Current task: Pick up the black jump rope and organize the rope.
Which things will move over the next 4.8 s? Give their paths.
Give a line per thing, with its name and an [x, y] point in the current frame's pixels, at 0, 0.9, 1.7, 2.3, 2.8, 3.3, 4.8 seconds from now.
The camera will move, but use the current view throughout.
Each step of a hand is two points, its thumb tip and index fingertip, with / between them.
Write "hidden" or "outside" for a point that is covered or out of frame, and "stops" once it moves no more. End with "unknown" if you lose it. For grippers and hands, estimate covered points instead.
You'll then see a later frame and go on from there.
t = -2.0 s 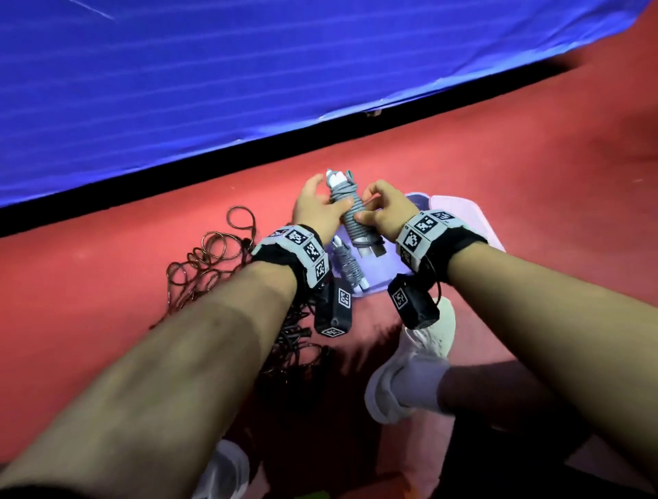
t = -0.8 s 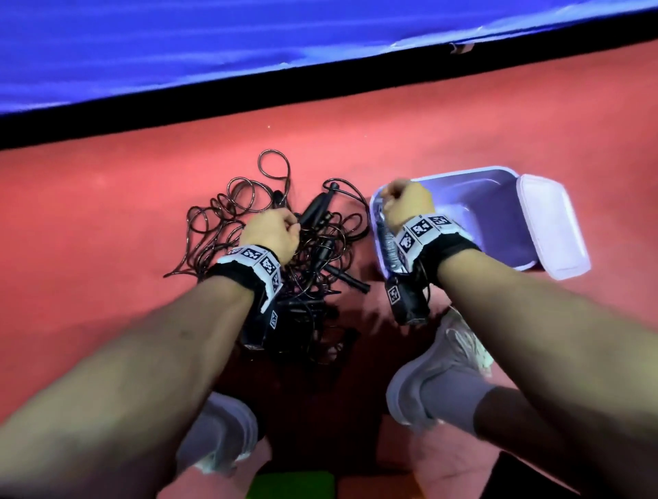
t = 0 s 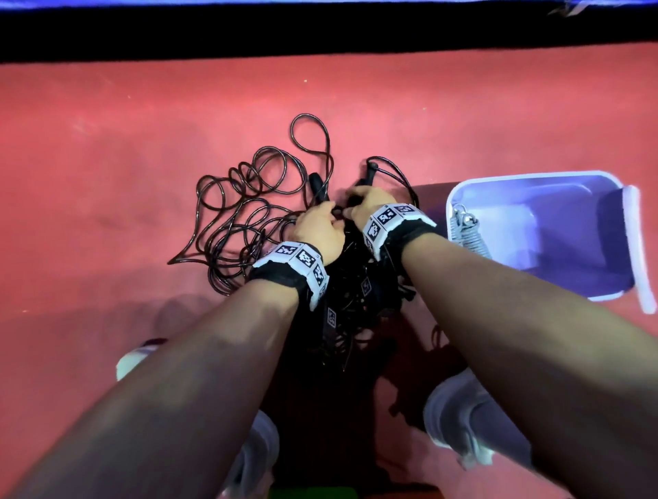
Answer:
black jump rope: [323, 198] [299, 133] hidden hidden hidden hidden hidden
left hand: [337, 219]/[333, 200] [341, 186]/[315, 140] unknown
right hand: [344, 211]/[341, 195] [392, 250]/[371, 232] unknown

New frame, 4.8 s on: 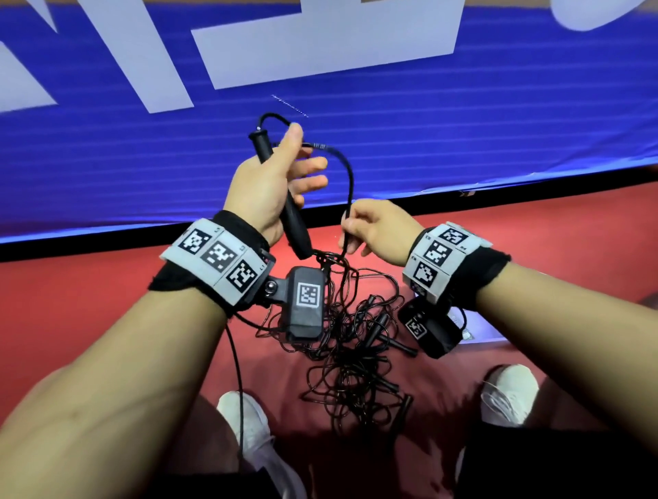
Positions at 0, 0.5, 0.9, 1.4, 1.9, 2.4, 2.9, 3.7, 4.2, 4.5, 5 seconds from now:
black jump rope: [281, 193] [310, 233] [291, 232] [325, 233] [310, 225] [319, 222] [275, 189] [320, 233] [271, 179] [273, 222] [295, 202]
left hand: [298, 129]/[311, 153] [349, 236]/[348, 222] [318, 234]/[324, 214] [363, 219]/[359, 220] [338, 173]/[348, 189] [356, 201]/[354, 208] [286, 134]/[292, 146] [363, 183]/[356, 219] [288, 122]/[294, 136] [286, 145]/[289, 180] [313, 151]/[317, 163]
right hand: [342, 222]/[349, 233] [383, 163]/[385, 173] [399, 149]/[402, 163] [393, 117]/[384, 136] [378, 153]/[383, 169] [381, 148]/[380, 146] [357, 262]/[355, 268] [357, 189]/[369, 204] [361, 281]/[366, 289] [352, 227]/[357, 249] [356, 264]/[366, 273]

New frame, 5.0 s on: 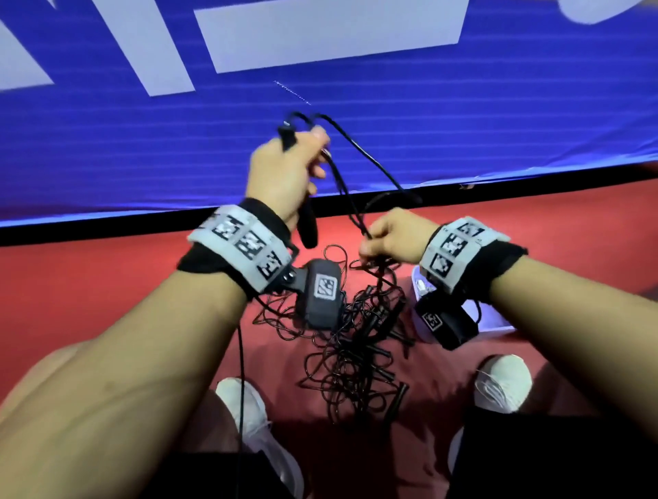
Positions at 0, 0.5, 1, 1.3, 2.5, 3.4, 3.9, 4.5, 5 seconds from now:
black jump rope: [298, 187] [315, 224] [287, 179] [280, 202] [302, 199] [331, 234] [319, 221] [289, 195] [326, 237]
left hand: [318, 136]/[322, 148] [358, 166]/[353, 195] [308, 123]/[311, 136] [276, 114]/[290, 154] [318, 127]/[321, 144] [379, 199]/[375, 204] [341, 161]/[342, 173] [294, 124]/[293, 136] [373, 212]/[372, 217]
right hand: [357, 251]/[367, 260] [350, 189]/[370, 210] [368, 278]/[375, 280] [355, 216]/[363, 234] [340, 236]/[349, 249] [391, 132]/[393, 154] [344, 234]/[339, 237] [332, 274]/[331, 245] [398, 146]/[391, 163]

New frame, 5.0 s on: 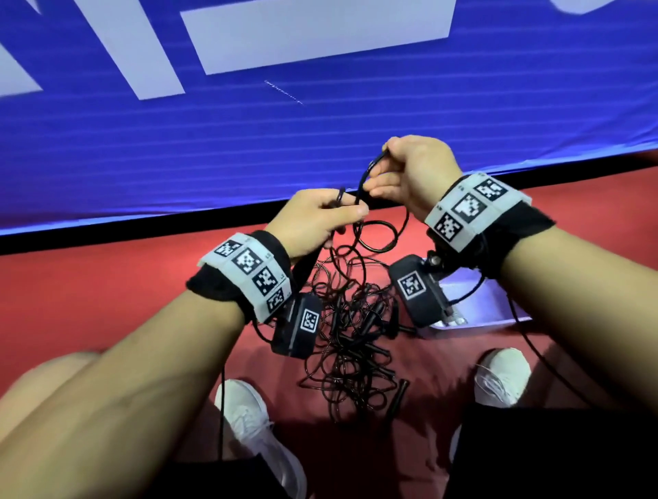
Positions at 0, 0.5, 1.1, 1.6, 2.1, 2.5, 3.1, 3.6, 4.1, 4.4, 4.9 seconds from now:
black jump rope: [319, 237] [303, 225] [253, 203] [272, 208] [311, 230] [297, 216] [316, 240] [316, 239] [310, 256] [314, 270] [329, 244]
left hand: [365, 210]/[364, 215] [342, 181]/[342, 187] [249, 128]/[248, 142] [294, 160]/[296, 178] [359, 199]/[360, 196] [333, 170]/[333, 179] [352, 229]/[359, 222] [330, 194]/[329, 203] [332, 193]/[335, 214] [328, 188]/[343, 219] [353, 248]/[349, 228]
right hand: [388, 144]/[381, 161] [340, 237]/[333, 227] [389, 239]/[387, 244] [388, 147]/[385, 160] [386, 114]/[382, 131] [348, 186]/[343, 177] [379, 120]/[372, 140] [401, 148]/[399, 194] [333, 178]/[325, 218] [338, 171]/[352, 198] [374, 142]/[381, 160]

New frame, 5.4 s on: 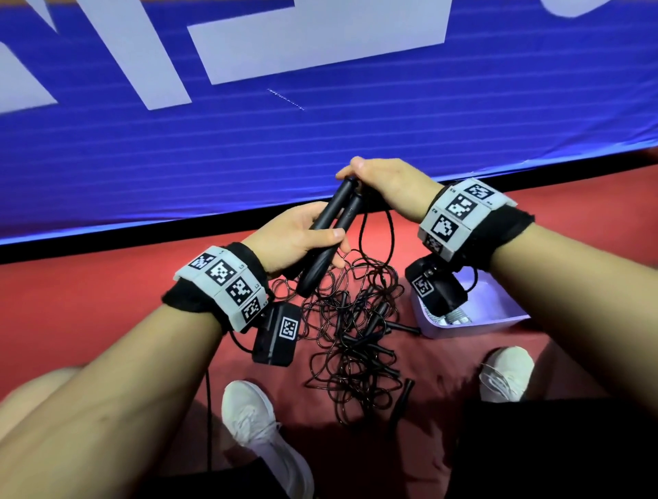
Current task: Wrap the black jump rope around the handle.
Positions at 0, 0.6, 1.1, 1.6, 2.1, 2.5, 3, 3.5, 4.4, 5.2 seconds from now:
black jump rope: [329, 235] [332, 210] [334, 206] [329, 182] [280, 145] [283, 148] [283, 150] [267, 170] [350, 255] [344, 187]
left hand: [343, 231]/[349, 222] [336, 232]/[341, 210] [336, 227]/[335, 222] [334, 215]/[331, 209] [304, 162]/[299, 160] [308, 158]/[308, 161] [302, 156]/[305, 162] [278, 190]/[272, 183] [356, 268]/[346, 261] [354, 196]/[344, 172]
right hand: [347, 165]/[337, 186] [366, 151]/[351, 165] [370, 147]/[372, 161] [375, 129]/[371, 151] [353, 189]/[349, 209] [338, 203]/[334, 223] [326, 218]/[334, 240] [347, 210]/[345, 212] [356, 220]/[391, 204] [345, 204]/[356, 233]

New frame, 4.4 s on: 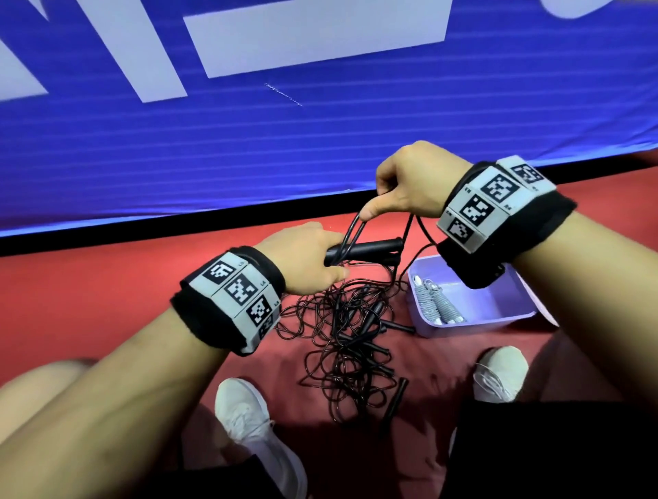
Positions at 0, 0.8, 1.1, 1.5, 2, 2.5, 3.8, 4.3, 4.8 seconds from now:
black jump rope: [347, 253] [342, 184] [313, 166] [310, 170] [279, 154] [277, 153] [285, 171] [323, 215] [360, 236]
left hand: [352, 266]/[343, 259] [353, 193]/[343, 169] [317, 174]/[315, 173] [314, 181]/[302, 169] [285, 163]/[279, 164] [287, 159]/[278, 171] [288, 177]/[271, 179] [340, 232]/[304, 215] [362, 244]/[339, 241]
right hand: [353, 218]/[389, 203] [343, 201]/[353, 231] [324, 219]/[318, 216] [335, 237]/[326, 227] [335, 235]/[328, 228] [370, 242]/[359, 209] [331, 217]/[340, 218] [322, 227]/[320, 237] [363, 192]/[368, 198]

